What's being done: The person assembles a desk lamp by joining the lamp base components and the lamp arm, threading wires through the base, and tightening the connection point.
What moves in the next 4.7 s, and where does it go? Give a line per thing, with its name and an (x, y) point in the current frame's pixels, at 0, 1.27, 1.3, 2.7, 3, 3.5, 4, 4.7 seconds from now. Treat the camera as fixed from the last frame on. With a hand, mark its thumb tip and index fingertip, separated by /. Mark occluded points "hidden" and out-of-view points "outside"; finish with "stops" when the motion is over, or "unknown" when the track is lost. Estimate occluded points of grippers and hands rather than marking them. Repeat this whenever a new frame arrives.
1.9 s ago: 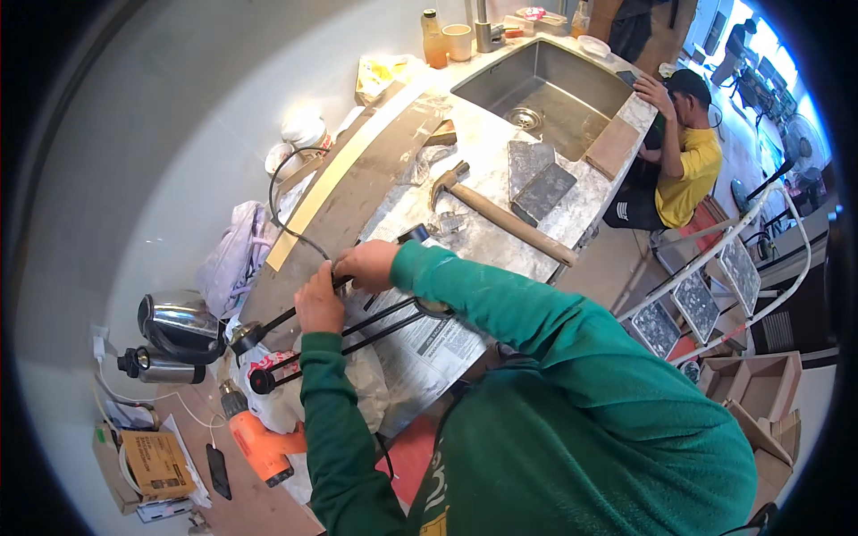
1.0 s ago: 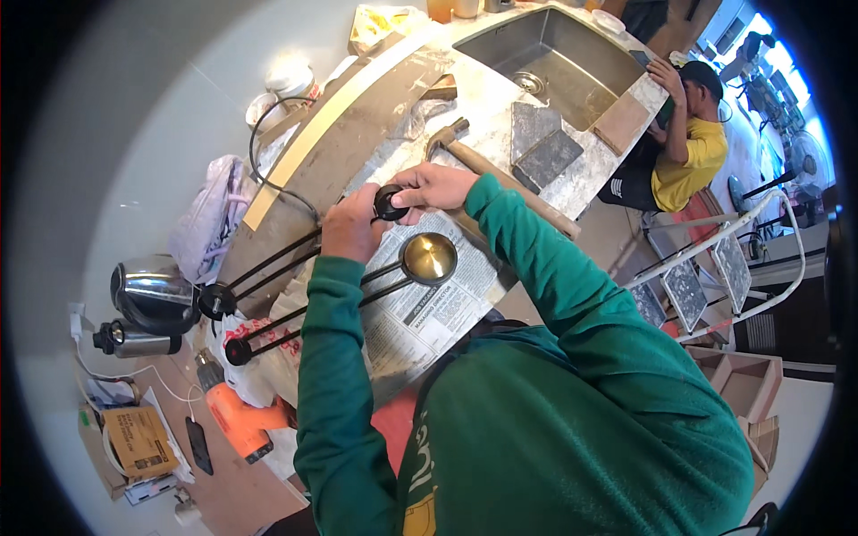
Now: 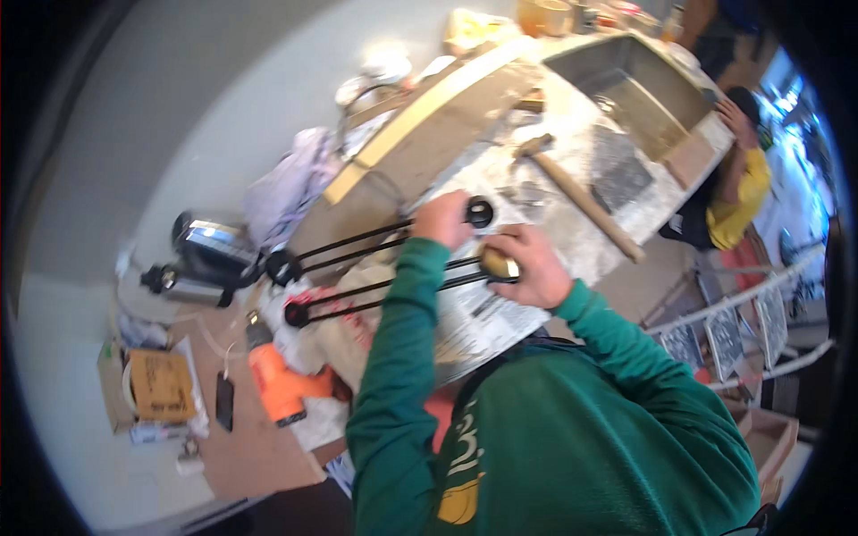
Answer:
black twin-rod lamp arm with gold cap: (382, 293) (415, 261) (402, 260) (374, 241) (378, 234) (383, 233) (384, 234) (394, 246)
black twin-rod lamp arm with small round socket: (379, 240) (371, 242) (371, 242) (374, 247) (379, 240) (383, 241) (379, 244) (393, 254)
left hand: (467, 229)/(463, 206) (358, 252)/(346, 243) (332, 268)/(319, 261) (269, 277)/(264, 278) (272, 267)/(277, 263) (274, 263)/(286, 263) (271, 272)/(281, 264) (279, 290)/(286, 278)
right hand: (499, 287)/(490, 242) (494, 242)/(491, 253) (496, 241)/(491, 251) (463, 245)/(450, 192) (473, 238)/(463, 180) (479, 240)/(476, 176) (481, 232)/(480, 172) (477, 229)/(484, 186)

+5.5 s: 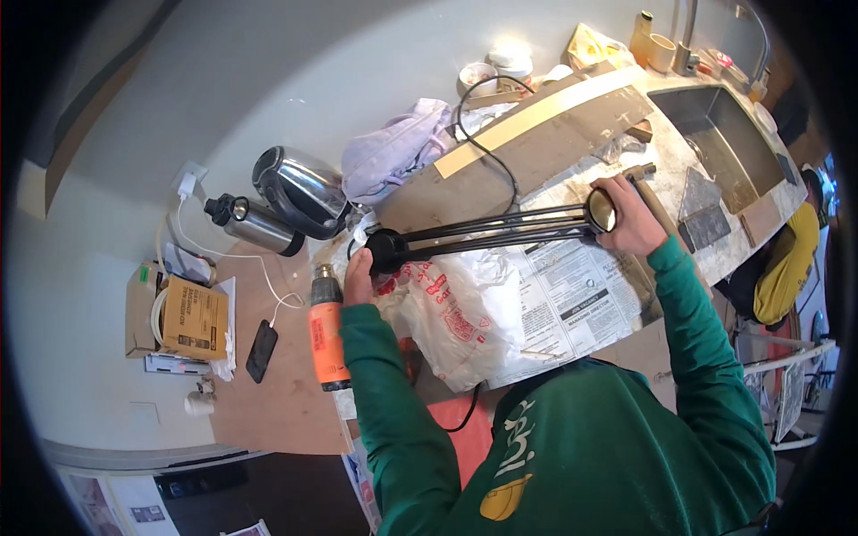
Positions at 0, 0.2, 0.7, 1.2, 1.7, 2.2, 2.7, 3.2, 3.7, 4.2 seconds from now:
black twin-rod lamp arm with gold cap: (493, 228) (494, 233) (496, 232) (498, 232) (500, 231) (501, 221) (498, 225) (518, 224) (525, 211) (510, 208)
black twin-rod lamp arm with small round socket: (491, 239) (492, 238) (496, 235) (500, 233) (501, 233) (498, 233) (493, 235) (523, 235) stops
left hand: (364, 249)/(379, 244) (364, 249)/(376, 245) (379, 247)/(386, 242) (388, 247)/(387, 240) (391, 243)/(388, 241) (386, 240)/(389, 239) (382, 237)/(391, 236) (502, 246)/(488, 202) (576, 201)/(584, 159) (576, 196)/(581, 164)
right hand: (604, 236)/(597, 188) (606, 240)/(598, 191) (614, 244)/(606, 192) (620, 240)/(609, 189) (620, 241)/(610, 190) (616, 232)/(601, 179) (609, 239)/(596, 190) (603, 241)/(596, 189) (611, 174)/(605, 175) (592, 291)/(594, 284)

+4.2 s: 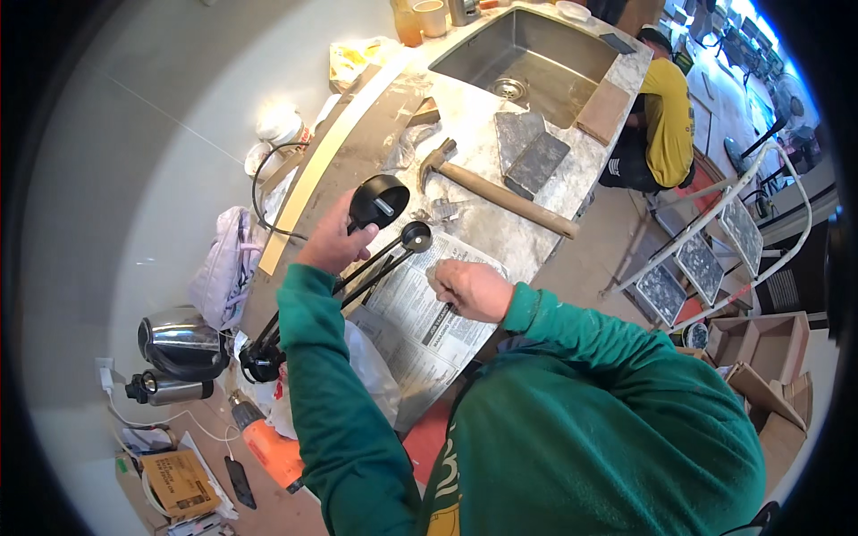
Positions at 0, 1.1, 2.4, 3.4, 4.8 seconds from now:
left hand: (374, 230)/(369, 193) (379, 222)/(383, 172) (385, 202)/(366, 158) (391, 197)/(369, 174) (399, 201)/(377, 165)
right hand: (447, 298)/(445, 291) (397, 209)/(400, 199) (397, 192)/(402, 189) (399, 193)/(396, 207) (405, 197)/(407, 202)

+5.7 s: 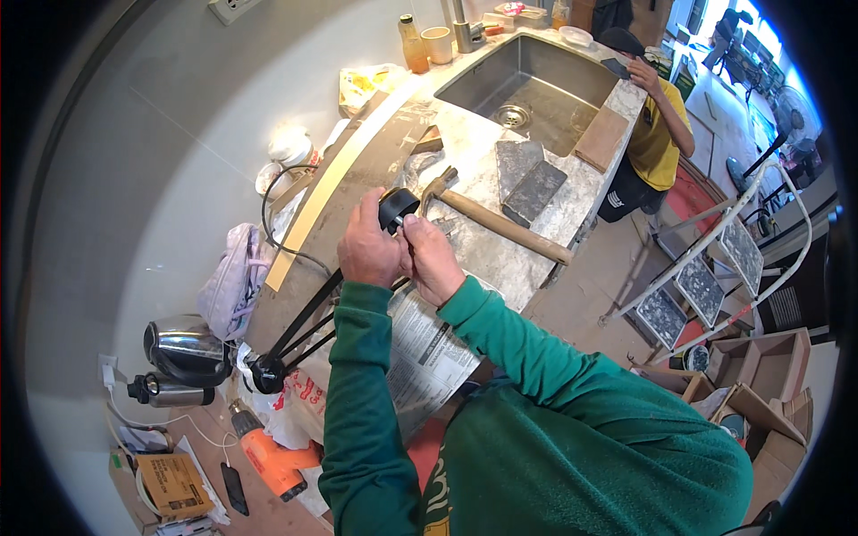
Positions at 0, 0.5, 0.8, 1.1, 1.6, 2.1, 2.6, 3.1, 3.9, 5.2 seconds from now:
left hand: (384, 224)/(380, 191) (395, 221)/(378, 189) (403, 220)/(383, 191) (403, 218)/(382, 190) (389, 227)/(385, 194) (381, 227)/(382, 191) (378, 225)/(382, 190) (374, 224)/(375, 189) (378, 222)/(378, 186) (387, 217)/(384, 182)
right hand: (407, 216)/(401, 235) (411, 213)/(401, 237) (409, 212)/(399, 230) (409, 211)/(397, 233) (418, 212)/(403, 235) (418, 255)/(405, 240) (430, 260)/(416, 249) (422, 263)/(402, 235) (422, 250)/(401, 230) (416, 260)/(388, 236)

